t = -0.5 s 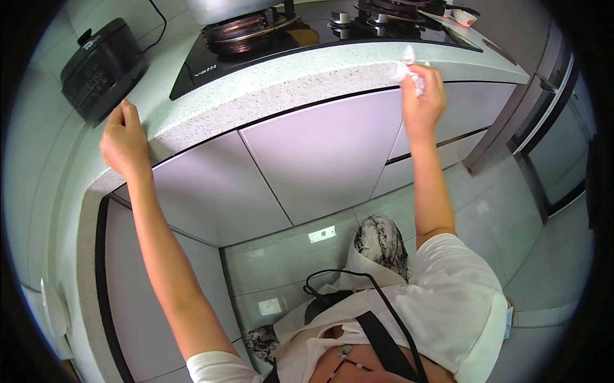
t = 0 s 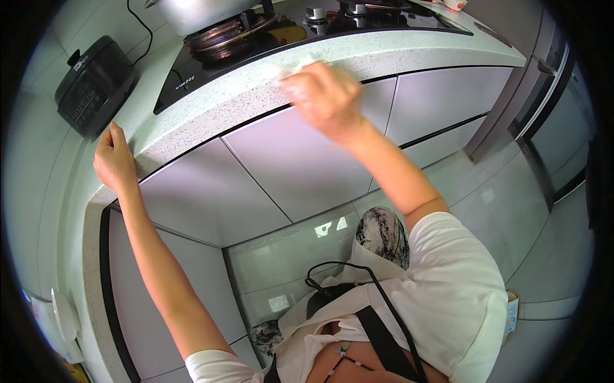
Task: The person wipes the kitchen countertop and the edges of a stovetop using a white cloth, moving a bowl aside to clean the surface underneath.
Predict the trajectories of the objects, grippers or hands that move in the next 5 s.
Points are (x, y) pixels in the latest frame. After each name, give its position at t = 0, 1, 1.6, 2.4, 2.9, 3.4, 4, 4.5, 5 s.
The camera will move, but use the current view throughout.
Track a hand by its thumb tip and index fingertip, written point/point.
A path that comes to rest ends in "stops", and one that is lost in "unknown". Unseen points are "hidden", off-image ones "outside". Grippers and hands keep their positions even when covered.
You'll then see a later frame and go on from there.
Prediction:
white cloth: (293, 73) (346, 64) (361, 46) (336, 48) (166, 109) (404, 39) hidden hidden (129, 164)
left hand: (113, 121)/(118, 139) (113, 119)/(123, 138) (115, 119)/(123, 138) (112, 126)/(120, 145) (116, 118)/(124, 137) (114, 123)/(121, 144) (117, 127)/(123, 149) (67, 314)/(84, 329) (78, 301)/(88, 308)
right hand: (288, 81)/(295, 84) (350, 77)/(355, 67) (357, 53)/(365, 49) (344, 53)/(340, 52) (175, 129)/(171, 129) (402, 48)/(401, 45) (244, 103)/(251, 108) (127, 156)/(125, 157) (154, 173)/(136, 172)

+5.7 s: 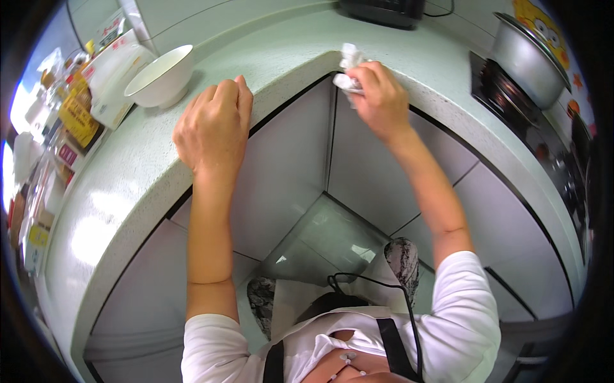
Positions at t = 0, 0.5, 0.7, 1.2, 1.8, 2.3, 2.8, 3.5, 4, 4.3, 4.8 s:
white cloth: (349, 69) (318, 59) (234, 112) (303, 86) (292, 85) (193, 145) (336, 66) (278, 80) (325, 66) (232, 150) (328, 51)
left hand: (238, 82)/(224, 112) (104, 151)/(121, 185) (80, 169)/(103, 198) (83, 169)/(104, 204) (102, 158)/(115, 196) (112, 152)/(120, 185) (119, 149)/(124, 183) (119, 147)/(123, 183) (124, 146)/(127, 177) stops
right hand: (353, 83)/(355, 74) (307, 56)/(317, 54) (216, 132)/(228, 119) (294, 81)/(305, 77) (274, 85)/(283, 77) (198, 157)/(197, 149) (337, 71)/(338, 59) (283, 92)/(277, 81) (320, 69)/(322, 60) (252, 153)/(240, 146) (338, 67)/(338, 68)

